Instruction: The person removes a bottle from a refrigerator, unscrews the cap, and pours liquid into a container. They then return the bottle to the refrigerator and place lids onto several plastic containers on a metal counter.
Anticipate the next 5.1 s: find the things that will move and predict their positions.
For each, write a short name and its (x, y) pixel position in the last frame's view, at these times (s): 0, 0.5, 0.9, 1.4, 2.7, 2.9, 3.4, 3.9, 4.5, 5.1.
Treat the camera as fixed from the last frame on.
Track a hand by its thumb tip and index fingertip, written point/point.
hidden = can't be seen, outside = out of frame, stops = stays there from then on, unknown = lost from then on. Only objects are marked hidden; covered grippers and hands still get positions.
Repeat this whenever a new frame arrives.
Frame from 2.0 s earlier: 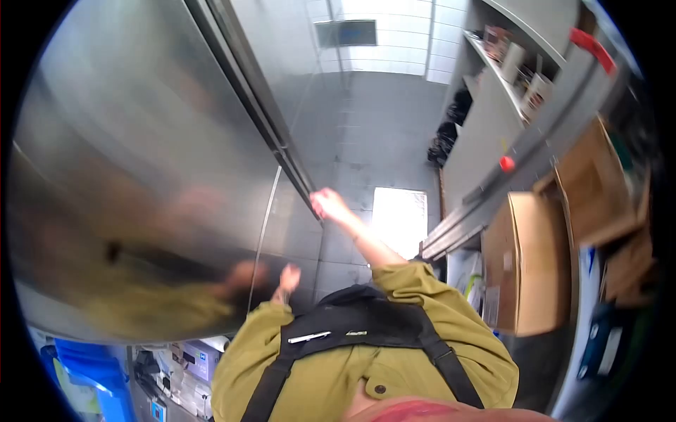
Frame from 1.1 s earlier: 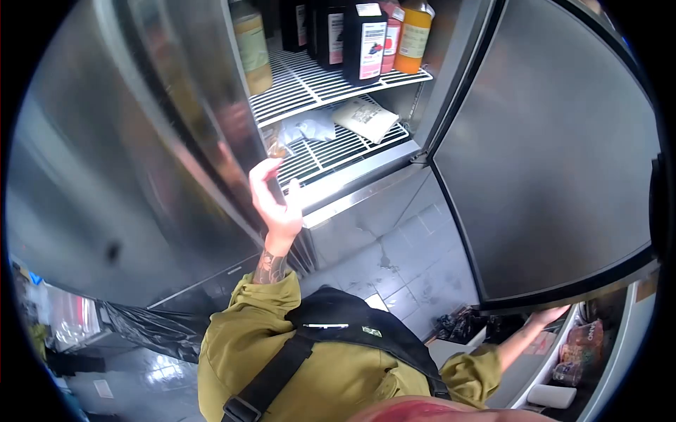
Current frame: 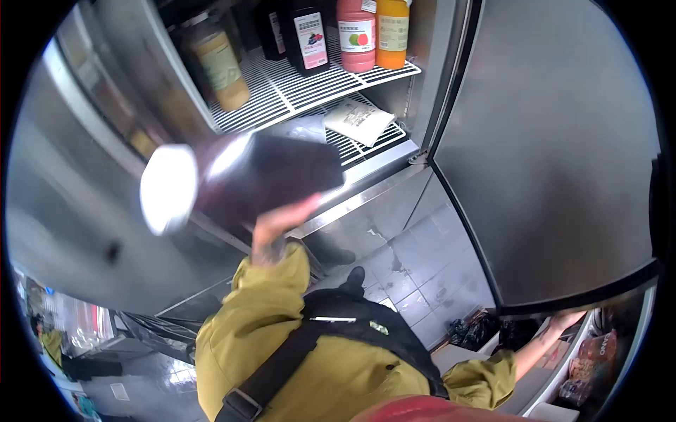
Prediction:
stainless steel refrigerator door: (549, 158) (390, 192) hidden hidden hidden hidden hidden hidden hidden hidden
dark berry juice bottle with white cap: (254, 179) (127, 343) (113, 356) (114, 392) (64, 368) hidden (50, 340) (52, 334) stops
left hand: (322, 195)/(281, 139) (151, 356)/(135, 322) (153, 354)/(153, 343) (131, 401)/(132, 377) (77, 373)/(74, 366) (66, 359)/(62, 353) (60, 348)/(59, 338) (59, 340)/(60, 333) stops
right hand: (587, 304)/(589, 288) (417, 305)/(417, 278) (105, 327)/(105, 320) (118, 382)/(122, 375) (66, 365)/(66, 362) (56, 350)/(57, 347) (54, 335)/(56, 333) (56, 325)/(58, 325) (52, 326)/(53, 327) (54, 321)/(57, 321)

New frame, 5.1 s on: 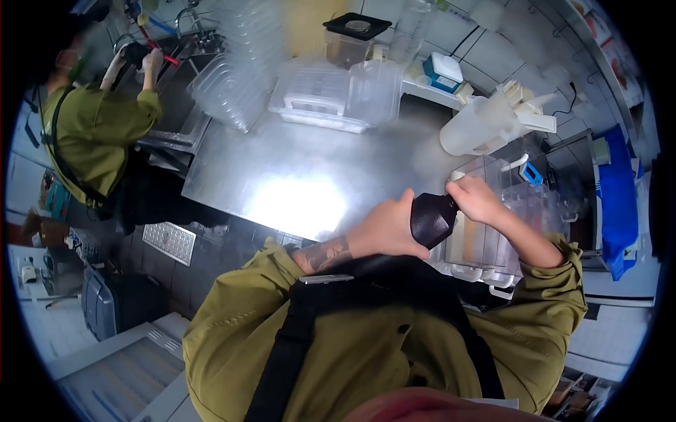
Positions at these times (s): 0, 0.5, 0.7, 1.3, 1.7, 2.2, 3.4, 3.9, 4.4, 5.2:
stainless steel refrigerator door: hidden hidden hidden hidden hidden hidden hidden (593, 351) (593, 351) (607, 349)
dark berry juice bottle with white cap: (432, 220) (421, 215) (420, 216) (427, 237) (422, 237) (355, 202) (493, 359) (546, 346) (571, 334) (596, 331)
left hand: (420, 253)/(411, 203) (420, 243)/(412, 199) (415, 245)/(410, 199) (412, 274)/(422, 214) (402, 271)/(424, 214) (337, 181)/(402, 177) (513, 366)/(506, 370) (564, 344)/(553, 353) (580, 337)/(578, 338) (602, 332)/(602, 332)
right hand: (449, 186)/(454, 196) (434, 178)/(440, 190) (434, 178)/(438, 191) (447, 202)/(463, 206) (434, 199)/(450, 203) (484, 186)/(439, 172) (408, 376)/(400, 371) (495, 379)/(486, 378) (555, 346)/(552, 345) (585, 378)/(587, 374)

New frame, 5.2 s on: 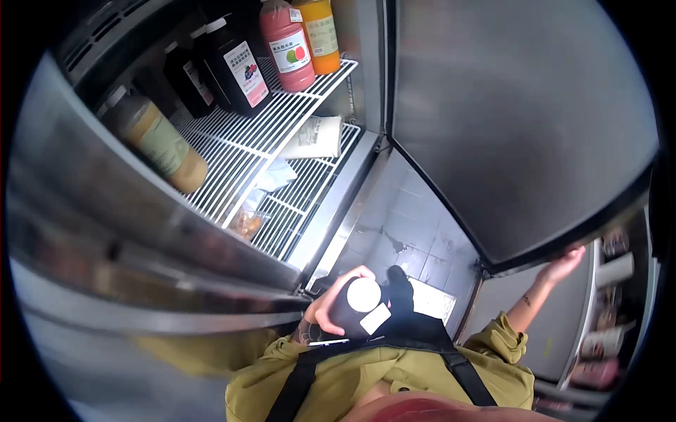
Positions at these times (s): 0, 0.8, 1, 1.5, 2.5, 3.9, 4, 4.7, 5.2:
stainless steel refrigerator door: (512, 121) (469, 55) stops
dark berry juice bottle with white cap: (359, 310) (393, 135) (386, 127) (346, 82) (291, 97) stops
dark berry juice bottle with white cap: (237, 70) (243, 60) (242, 68) (228, 166) (360, 225) (372, 246) (367, 247) (364, 247) (374, 225)
small white label sticker: hidden hidden hidden (141, 159) hidden (345, 199) (353, 210) (343, 219) hidden
left hand: (342, 335)/(371, 285) (243, 47)/(196, 62) (251, 59)/(214, 60) (257, 151)/(242, 132) (371, 211)/(327, 215) (338, 268)/(361, 221) (339, 258)/(344, 225) (339, 254)/(346, 226) (369, 209)/(359, 211)
right hand: (577, 254)/(573, 234) (422, 156)/(382, 136) (415, 152)/(376, 127) (370, 104)/(337, 84) (308, 213)/(311, 185) (354, 187)/(344, 187) (363, 202)/(353, 200) (369, 195)/(344, 195) (319, 205)/(333, 188)

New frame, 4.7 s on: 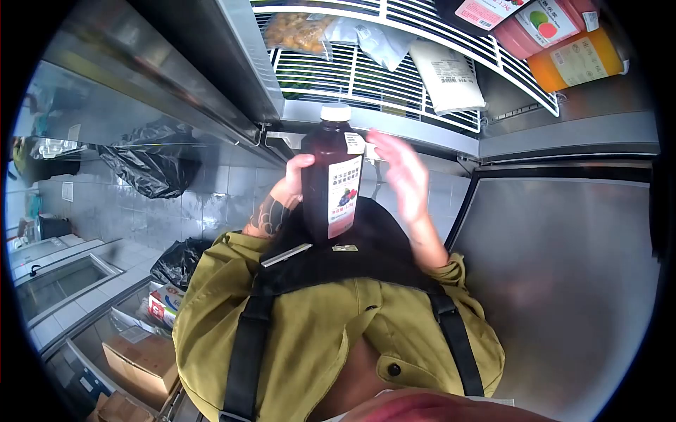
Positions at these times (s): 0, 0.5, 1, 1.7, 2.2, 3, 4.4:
dark berry juice bottle with white cap: (333, 179) (360, 184) (374, 186) (351, 188) (343, 184) (353, 167) (339, 171)
left hand: (308, 156)/(350, 149) (374, 174)/(372, 159) (392, 192)/(365, 157) (352, 215)/(346, 148) (344, 208)/(339, 142) (360, 203)/(328, 130) (333, 214)/(345, 114)
right hand: (389, 170)/(380, 135) (360, 107)/(391, 117) (385, 125)/(404, 133) (354, 123)/(365, 128) (346, 113)/(357, 122) (360, 108)/(382, 121) (395, 62)/(389, 49)

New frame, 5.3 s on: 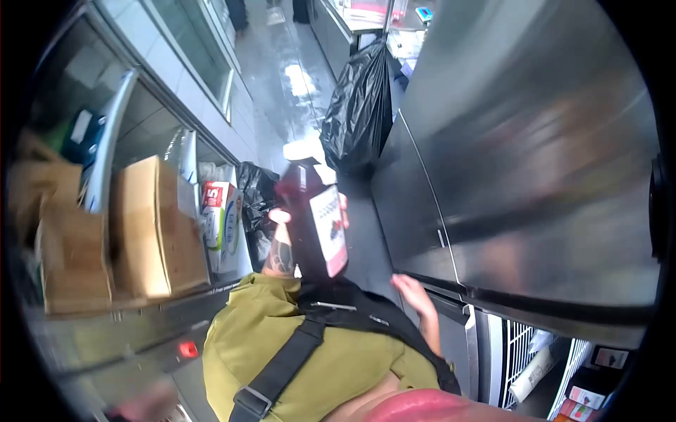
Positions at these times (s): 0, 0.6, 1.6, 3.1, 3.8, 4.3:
dark berry juice bottle with white cap: (314, 216) outside outside hidden hidden hidden
small white label sticker: (325, 174) (231, 45) hidden hidden hidden hidden
left hand: (282, 219)/(337, 195) (210, 64)/(241, 43) outside outside (282, 1)/(282, 5) (278, 8)/(277, 15)
right hand: (394, 278)/(391, 284) (347, 17)/(313, 14) outside outside outside outside

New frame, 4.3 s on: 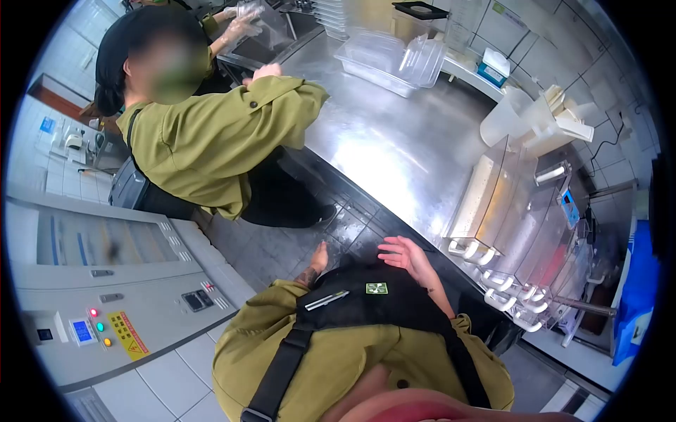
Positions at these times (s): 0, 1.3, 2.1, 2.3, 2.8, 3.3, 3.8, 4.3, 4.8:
left hand: (324, 240)/(324, 244) (309, 265)/(311, 268) (379, 257)/(376, 258) (399, 279)/(395, 278) (379, 301)/(377, 298) (281, 279)/(281, 278) (267, 277)/(269, 277) (282, 275)/(284, 270) (285, 280)/(287, 278)
right hand: (401, 236)/(386, 240) (361, 219)/(355, 220) unknown

